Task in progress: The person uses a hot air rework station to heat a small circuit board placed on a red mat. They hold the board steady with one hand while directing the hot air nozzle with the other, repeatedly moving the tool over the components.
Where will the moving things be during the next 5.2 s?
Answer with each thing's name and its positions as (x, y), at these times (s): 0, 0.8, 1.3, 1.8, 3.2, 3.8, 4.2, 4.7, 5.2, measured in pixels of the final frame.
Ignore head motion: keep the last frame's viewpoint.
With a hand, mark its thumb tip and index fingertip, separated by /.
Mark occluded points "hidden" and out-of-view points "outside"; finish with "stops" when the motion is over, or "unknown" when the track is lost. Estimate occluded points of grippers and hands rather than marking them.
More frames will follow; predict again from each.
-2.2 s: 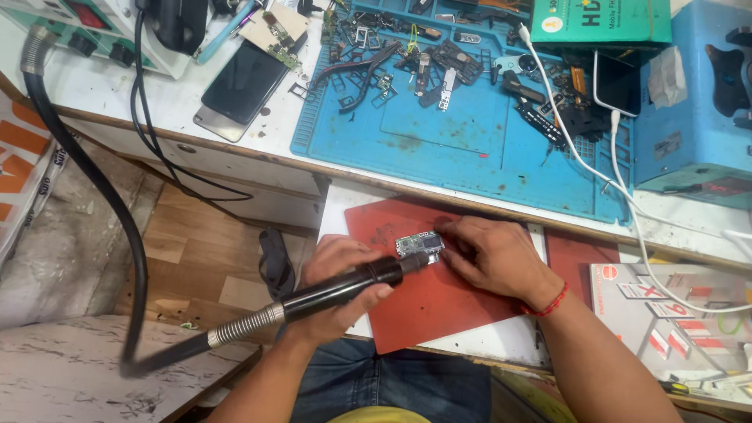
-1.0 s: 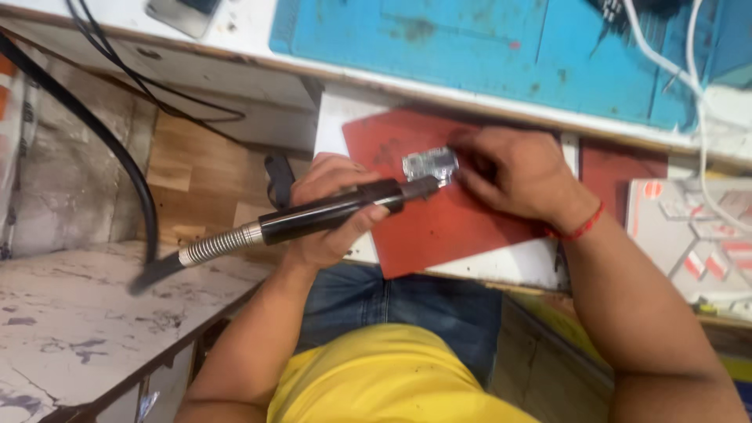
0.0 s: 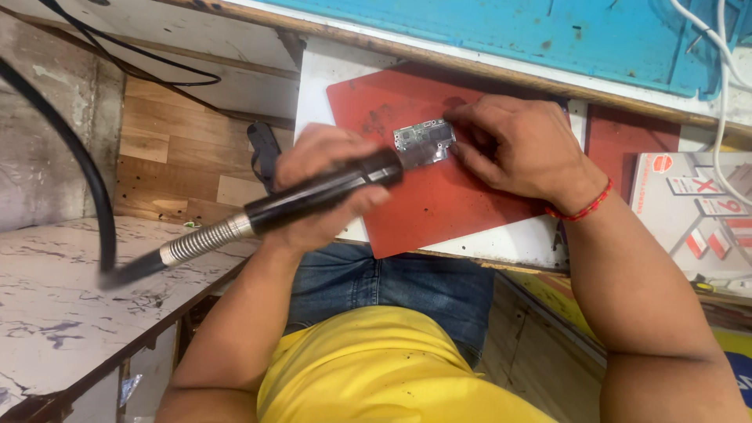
black hot air gun handpiece: (320, 193) (298, 195) (319, 197) (324, 198) (305, 186) (317, 196) (308, 191) (312, 189) (305, 186)
left hand: (384, 192)/(366, 149) (357, 173)/(342, 145) (380, 184)/(362, 149) (381, 185)/(362, 151) (375, 184)/(356, 148) (379, 184)/(359, 147) (384, 196)/(368, 156) (383, 190)/(367, 150) (380, 189)/(365, 152)

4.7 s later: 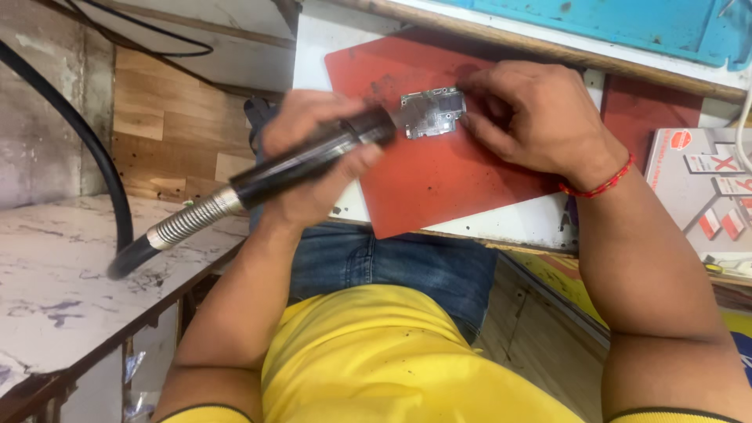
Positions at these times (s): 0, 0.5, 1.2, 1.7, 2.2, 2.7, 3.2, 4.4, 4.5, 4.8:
black hot air gun handpiece: (310, 159) (303, 155) (301, 151) (302, 152) (316, 172) (314, 167) (315, 164) (309, 179) (307, 180) (324, 183)
left hand: (384, 160)/(367, 118) (381, 159)/(365, 121) (374, 152)/(358, 118) (376, 153)/(365, 126) (380, 168)/(365, 137) (378, 151)/(358, 122) (378, 155)/(359, 120) (373, 170)/(355, 138) (376, 177)/(359, 143) (377, 175)/(358, 136)
right hand: (472, 113)/(465, 84) (467, 115)/(461, 86) (465, 118)/(460, 89) (465, 117)/(458, 89) (464, 120)/(457, 89) (464, 122)/(455, 88) (469, 129)/(461, 95) (464, 144)/(454, 106) stops

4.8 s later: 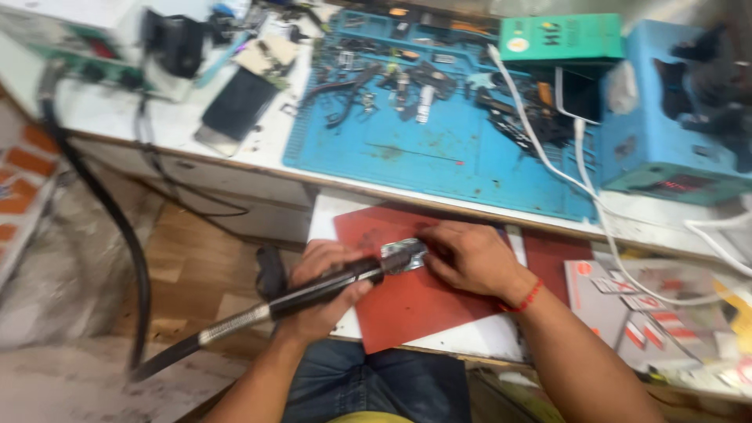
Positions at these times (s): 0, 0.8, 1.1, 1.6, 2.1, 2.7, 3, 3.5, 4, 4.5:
black hot air gun handpiece: (325, 289) (309, 296) (305, 282) (310, 273) (313, 268) (316, 276) (323, 280) (321, 282) (307, 275) (298, 297)
left hand: (363, 282)/(350, 255) (354, 285)/(343, 260) (355, 274)/(342, 248) (360, 272)/(346, 249) (362, 267)/(347, 241) (360, 268)/(346, 241) (365, 274)/(353, 248) (365, 275)/(352, 251) (353, 260)/(338, 241) (345, 284)/(332, 261)
right hand: (430, 258)/(419, 232) (425, 261)/(417, 242) (428, 259)/(417, 236) (425, 251)/(416, 227) (425, 246)/(418, 226) (426, 242)/(420, 222) stops

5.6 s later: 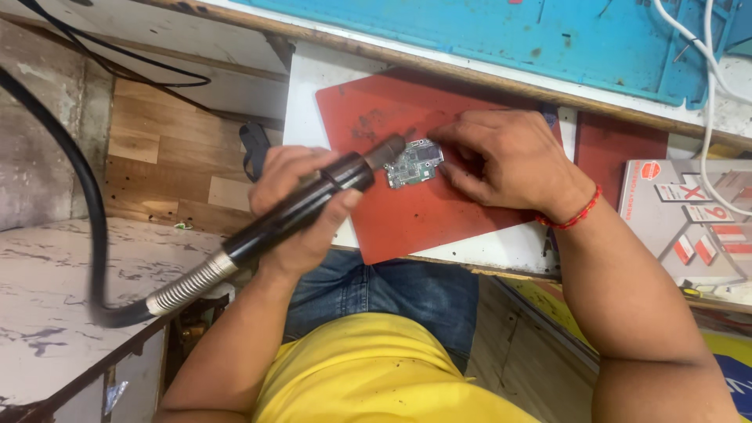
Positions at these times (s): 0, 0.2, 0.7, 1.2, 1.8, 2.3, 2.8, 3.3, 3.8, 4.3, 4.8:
black hot air gun handpiece: (296, 211) (309, 221) (305, 224) (308, 223) (316, 221) (311, 225) (312, 227) (308, 227) (284, 224) (309, 224) (304, 227)
left hand: (366, 206)/(344, 173) (371, 205)/(348, 171) (368, 212)/(345, 172) (371, 210)/(345, 173) (377, 214)/(355, 181) (375, 209)/(349, 174) (378, 214)/(353, 174) (369, 209)/(345, 177) (345, 195)/(324, 170) (371, 210)/(342, 173) (362, 212)/(343, 180)
right hand: (448, 167)/(436, 138) (448, 164)/(435, 137) (447, 158)/(437, 130) (449, 157)/(437, 132) (451, 157)/(439, 126) (459, 168)/(446, 134) (461, 165)/(449, 133) (458, 156)/(448, 127) stops

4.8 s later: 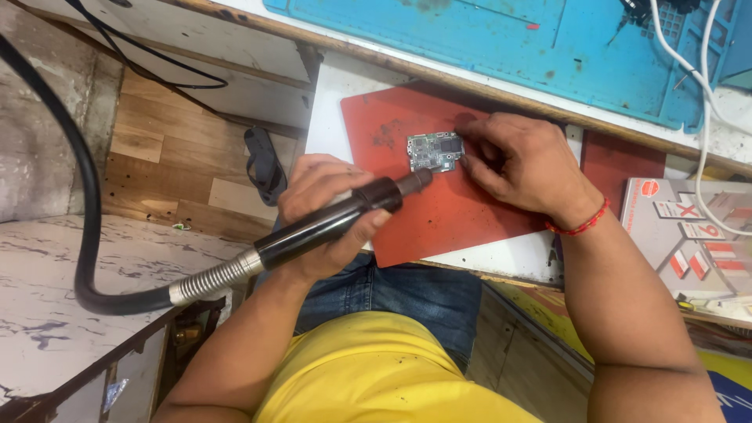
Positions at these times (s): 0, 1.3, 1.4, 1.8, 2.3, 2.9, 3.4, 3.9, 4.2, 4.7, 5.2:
black hot air gun handpiece: (327, 224) (324, 216) (332, 223) (322, 212) (336, 224) (336, 221) (329, 221) (333, 224) (330, 219) (332, 237) (298, 224)
left hand: (383, 212)/(365, 181) (389, 207)/(371, 184) (392, 214)/(375, 187) (385, 206)/(367, 181) (396, 220)/(379, 187) (396, 215)/(374, 177) (388, 210)/(367, 178) (389, 216)/(369, 182) (388, 214)/(369, 183) (403, 217)/(383, 175) (356, 208)/(345, 175)
right hand: (470, 160)/(463, 131) (463, 172)/(456, 145) (464, 170)/(457, 143) (465, 166)/(459, 139) (464, 165)/(458, 138) (461, 174)/(454, 142) (466, 166)/(460, 140) (468, 165)/(459, 141) (470, 164)/(463, 139) (473, 176)/(461, 142) (477, 189)/(468, 158)

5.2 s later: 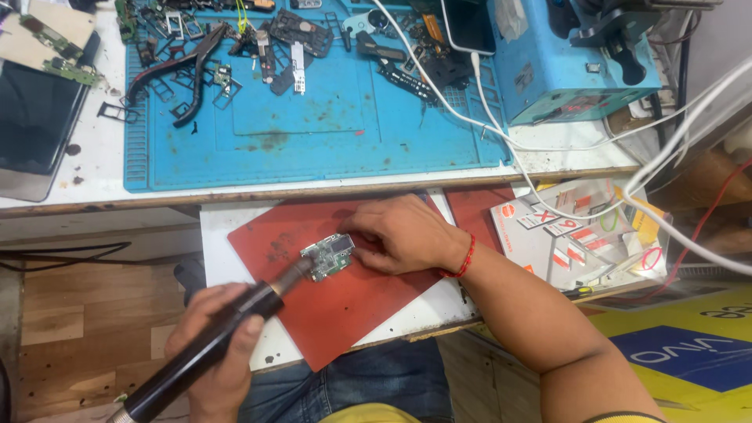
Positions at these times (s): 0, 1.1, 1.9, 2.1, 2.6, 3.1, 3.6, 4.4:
black hot air gun handpiece: (202, 355) (246, 339) (243, 350) (237, 354) (239, 349) stops
left hand: (256, 316)/(238, 289) (298, 311)/(264, 289) (288, 319)/(271, 297) (284, 316)/(264, 298) (287, 317)/(261, 297) (292, 312)/(270, 290) (292, 313)/(268, 287) (292, 313)/(264, 286)
right hand: (361, 253)/(344, 230) (356, 242)/(340, 224) (359, 237)/(343, 219) (359, 232)/(347, 214) (362, 232)/(344, 213) (357, 248)/(340, 228) (356, 252)/(343, 233) (356, 238)/(343, 219)

